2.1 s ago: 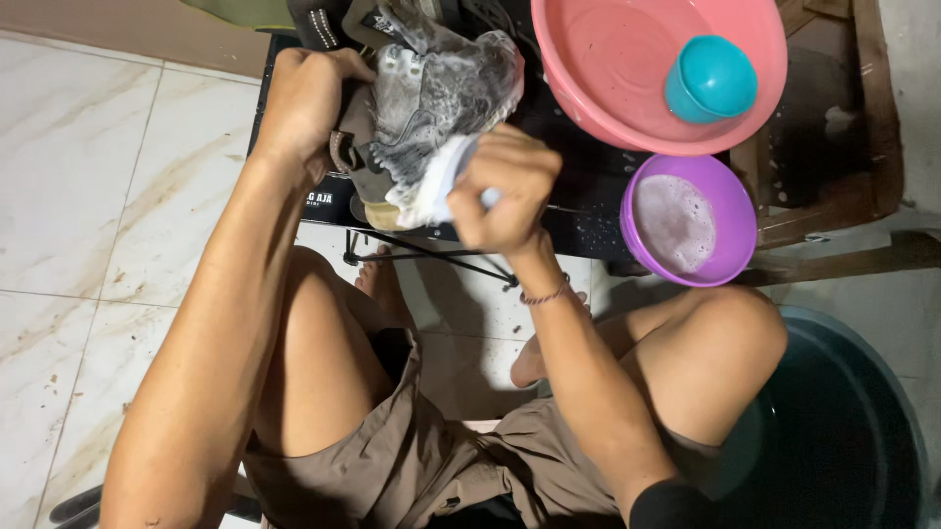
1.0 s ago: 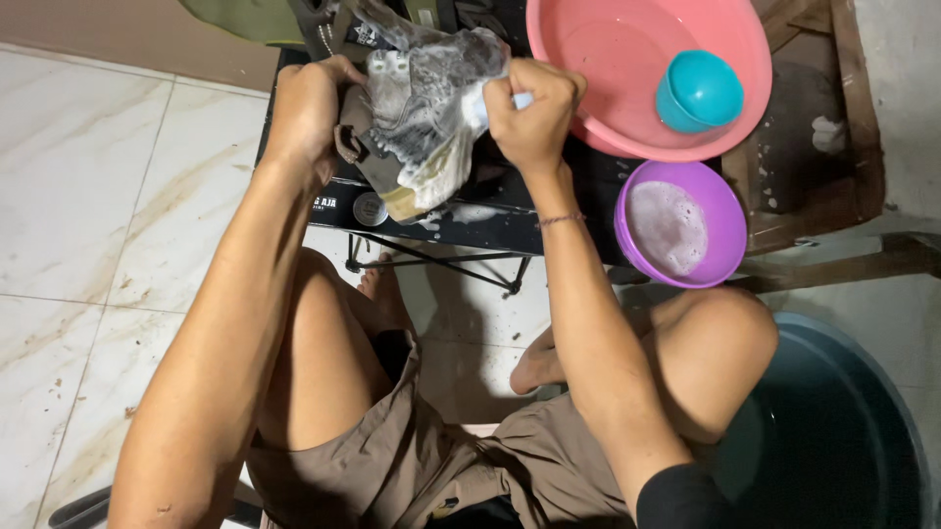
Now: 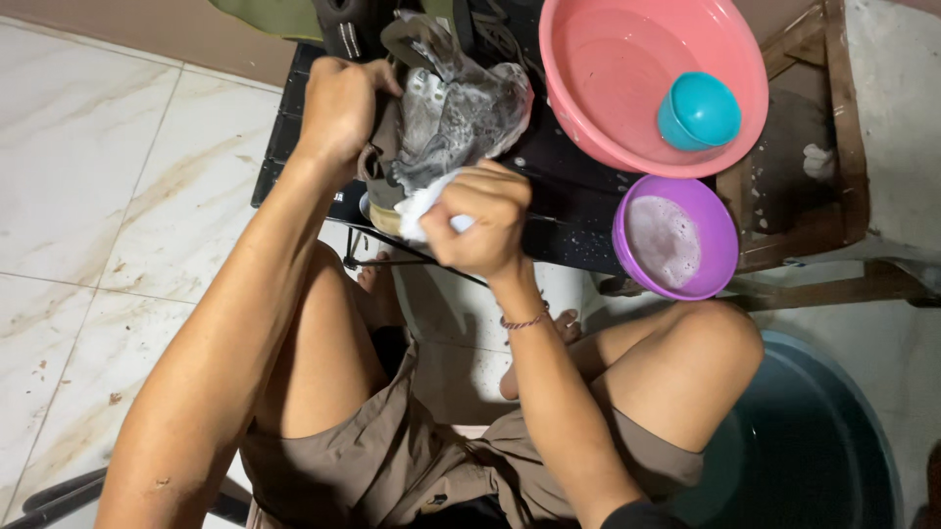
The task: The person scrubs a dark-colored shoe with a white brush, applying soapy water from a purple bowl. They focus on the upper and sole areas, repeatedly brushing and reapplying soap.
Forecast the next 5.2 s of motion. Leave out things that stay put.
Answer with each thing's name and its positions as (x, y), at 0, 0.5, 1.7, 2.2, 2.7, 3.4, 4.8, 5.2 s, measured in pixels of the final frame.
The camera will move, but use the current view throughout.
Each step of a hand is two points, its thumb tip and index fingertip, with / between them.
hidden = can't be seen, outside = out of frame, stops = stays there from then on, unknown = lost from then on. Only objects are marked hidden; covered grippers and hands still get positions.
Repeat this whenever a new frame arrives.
dark hiking boot: (441, 121) (444, 119) (519, 142) (527, 160) (479, 144) (476, 143) (447, 174) (451, 169)
white scrub brush: (429, 209) (435, 221) (596, 185) (618, 192) (624, 160) (614, 144) (508, 210) (518, 173)
left hand: (394, 86)/(395, 92) (392, 91)/(395, 96) (533, 154)/(478, 121) (621, 106)/(559, 79) (547, 41)/(503, 63) (523, 42)/(517, 48) (490, 70)/(420, 117) (486, 77)/(410, 118)
right hand: (446, 196)/(467, 226) (443, 221)/(463, 257) (610, 152)/(595, 175) (649, 155)/(629, 169) (675, 141)/(642, 157) (650, 84)/(641, 138) (513, 192)/(528, 213) (537, 142)/(541, 188)

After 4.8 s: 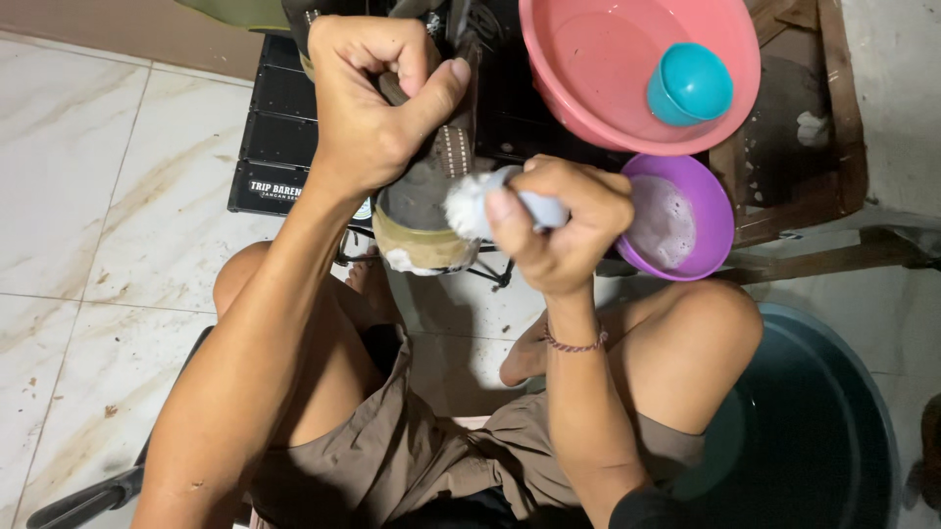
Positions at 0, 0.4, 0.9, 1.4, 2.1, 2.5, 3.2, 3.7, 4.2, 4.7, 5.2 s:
dark hiking boot: (426, 169) (431, 163) (416, 153) (409, 166) (396, 141) (396, 131) (405, 129) (394, 127) (411, 133) (418, 131) (435, 144)
white scrub brush: (493, 204) (502, 164) (465, 191) (473, 101) (433, 203) (468, 171) (460, 201) (453, 225) (494, 173) (484, 196) (512, 208)
left hand: (466, 54)/(394, 108) (462, 62)/(383, 111) (447, 59)/(357, 108) (426, 49)/(344, 102) (382, 19)/(363, 90) (372, 11)/(373, 67) (364, 16)/(309, 73) (332, 7)/(307, 56) (367, 10)/(303, 64) (376, 22)/(337, 79) (393, 29)/(340, 90)
right hand: (497, 186)/(515, 206) (520, 131)/(528, 178) (495, 123)/(490, 164) (499, 43)/(485, 55) (461, 144)/(450, 160) (492, 121)/(485, 173) (472, 164)/(480, 203) (483, 190)/(511, 246) (502, 136)/(520, 191) (484, 188)/(536, 230) (498, 188)/(547, 226)

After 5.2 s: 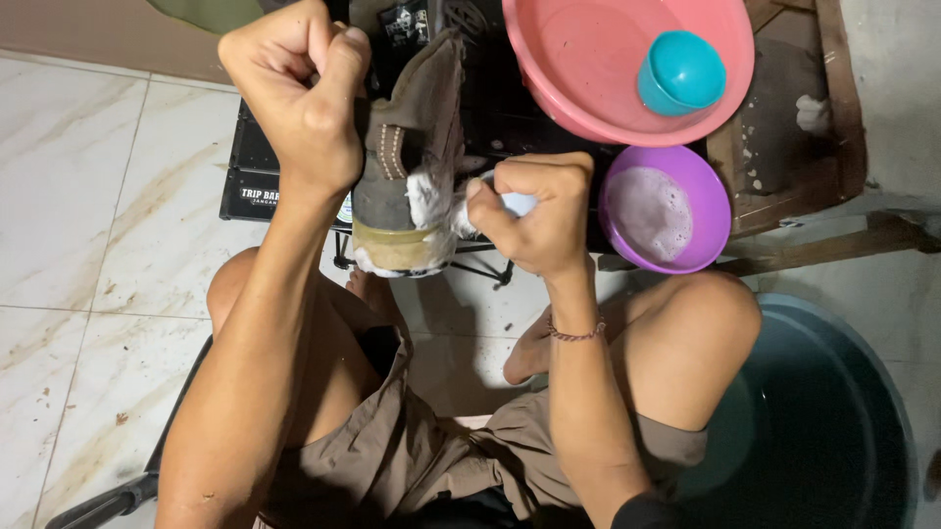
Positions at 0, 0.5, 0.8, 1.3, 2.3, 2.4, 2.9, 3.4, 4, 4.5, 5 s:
dark hiking boot: (409, 147) (419, 149) (422, 146) (430, 145) (450, 149) (450, 150) (448, 148) (474, 159) (461, 155) (402, 170) (403, 167)
white scrub brush: (488, 207) (491, 206) (459, 253) (462, 256) (522, 226) (517, 213) (499, 241) (617, 172) (566, 157) (505, 154) (508, 156)
left hand: (358, 33)/(308, 98) (373, 43)/(334, 107) (380, 48)/(340, 109) (382, 63)/(353, 121) (399, 74)/(370, 141) (403, 75)/(372, 142) (396, 70)/(373, 136) outside/(423, 62) (493, 71)/(441, 76) (485, 35)/(458, 53) (488, 49)/(454, 79)
right hand: (473, 189)/(524, 225) (478, 183)/(527, 218) (447, 235)/(496, 274) (455, 239)/(504, 276) (529, 191)/(578, 234) (528, 181)/(574, 223) (498, 227)/(541, 270) (636, 158)/(627, 167) (587, 132)/(589, 128) (527, 97)/(521, 136) (542, 105)/(531, 129)

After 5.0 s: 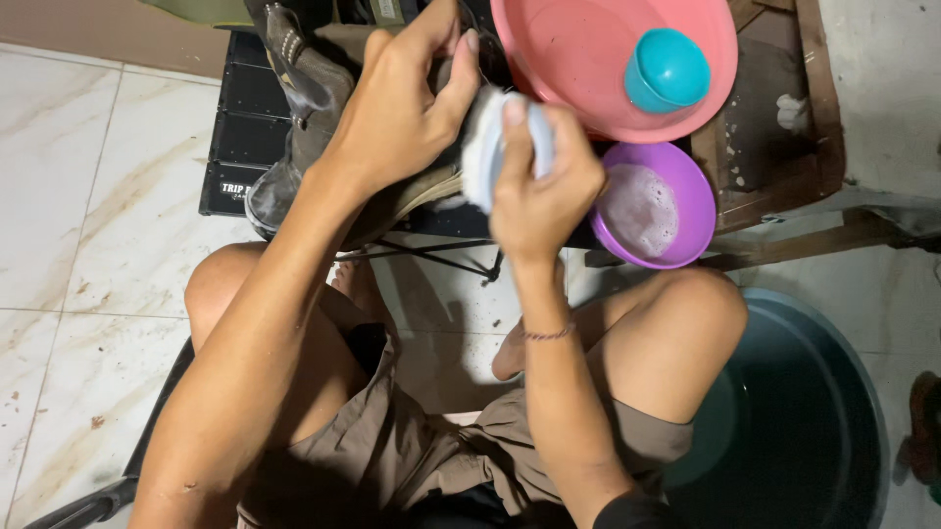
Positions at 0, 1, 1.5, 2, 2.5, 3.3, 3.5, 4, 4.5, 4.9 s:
dark hiking boot: (390, 159) (403, 153) (401, 151) (398, 148) (396, 149) (397, 127) (399, 137) (394, 144) (401, 150) (407, 148)
white scrub brush: (497, 148) (510, 141) (540, 106) (546, 105) (545, 93) (420, 191) (540, 100) (526, 102) stops
left hand: (477, 38)/(442, 69) (468, 27)/(434, 66) (469, 38)/(437, 72) (442, 18)/(408, 62) (422, 3)/(399, 47) (424, 1)/(398, 38) (428, 2)/(400, 37) (424, 12)/(404, 42) (465, 23)/(412, 55) (466, 26)/(431, 65)
right hand: (532, 96)/(520, 121) (543, 105)/(530, 124) (572, 76)/(553, 102) (589, 79)/(561, 100) (591, 70)/(562, 94) (435, 176)/(448, 181) (567, 84)/(557, 100) (563, 76)/(545, 97) (558, 51)/(540, 81) (553, 56)/(541, 83)

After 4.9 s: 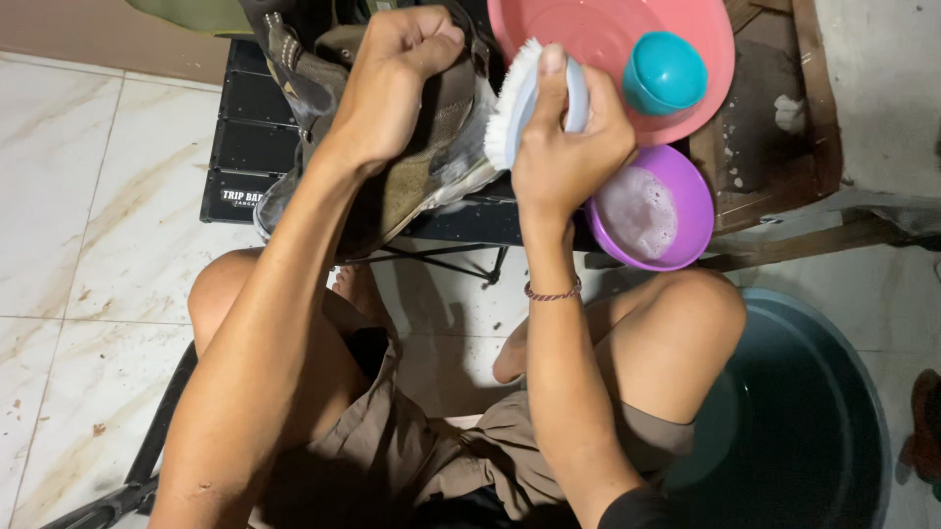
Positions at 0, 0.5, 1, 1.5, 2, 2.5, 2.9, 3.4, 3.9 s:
dark hiking boot: (404, 154) (391, 161) (403, 169) (386, 169) (378, 166) (385, 170) (406, 141) (403, 153) (414, 144)
white scrub brush: (526, 103) (528, 110) (514, 121) (492, 117) (449, 156) (495, 118) (427, 210) (434, 213) (422, 222)
left hand: (462, 33)/(427, 72) (472, 64)/(434, 89) (454, 66)/(434, 95) (450, 50)/(431, 85) (440, 41)/(412, 80) (454, 61)/(438, 90) (445, 22)/(403, 73) (469, 46)/(404, 77) (465, 38)/(411, 77)
right hand: (547, 62)/(536, 88) (557, 63)/(545, 92) (499, 82)/(499, 106) (499, 85)/(496, 105) (472, 116)/(467, 126) (521, 78)/(512, 99) (428, 202)/(439, 195) (436, 203)/(448, 210) (419, 218)/(432, 219)

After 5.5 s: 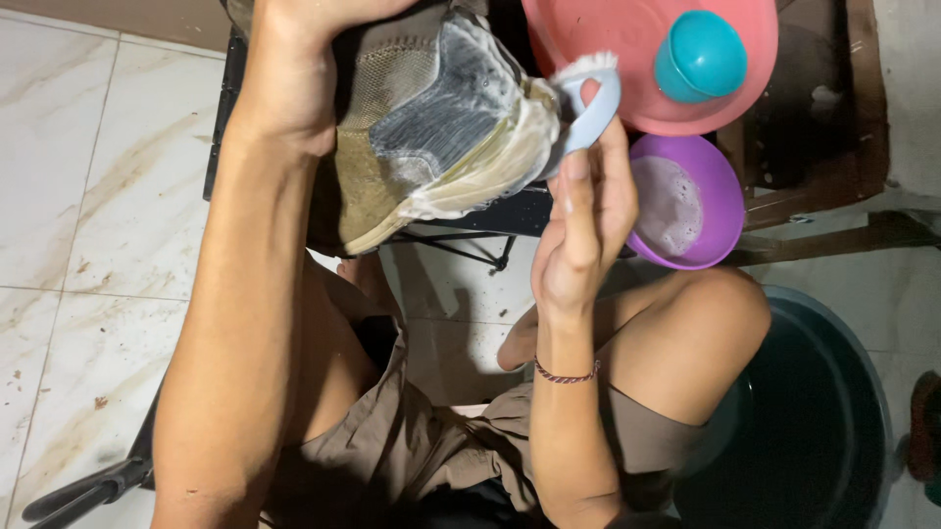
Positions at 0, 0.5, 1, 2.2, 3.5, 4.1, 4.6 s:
dark hiking boot: (419, 118) (437, 123) (478, 115) (516, 102) (542, 101) (532, 104) (513, 127)
white scrub brush: (584, 106) (574, 71) (662, 94) (687, 86) (617, 188) (628, 120) (602, 174)
left hand: outside (450, 8)/outside outside/(395, 37) (521, 30)/(525, 20) (593, 116)/(588, 125) (585, 78)/(592, 87) (576, 80)/(566, 48)
right hand: (581, 163)/(599, 94) (496, 164)/(587, 60) (484, 195)/(675, 103) (756, 39)/(706, 114) (631, 124)/(622, 153) (671, 49)/(654, 92) (664, 87)/(631, 139)

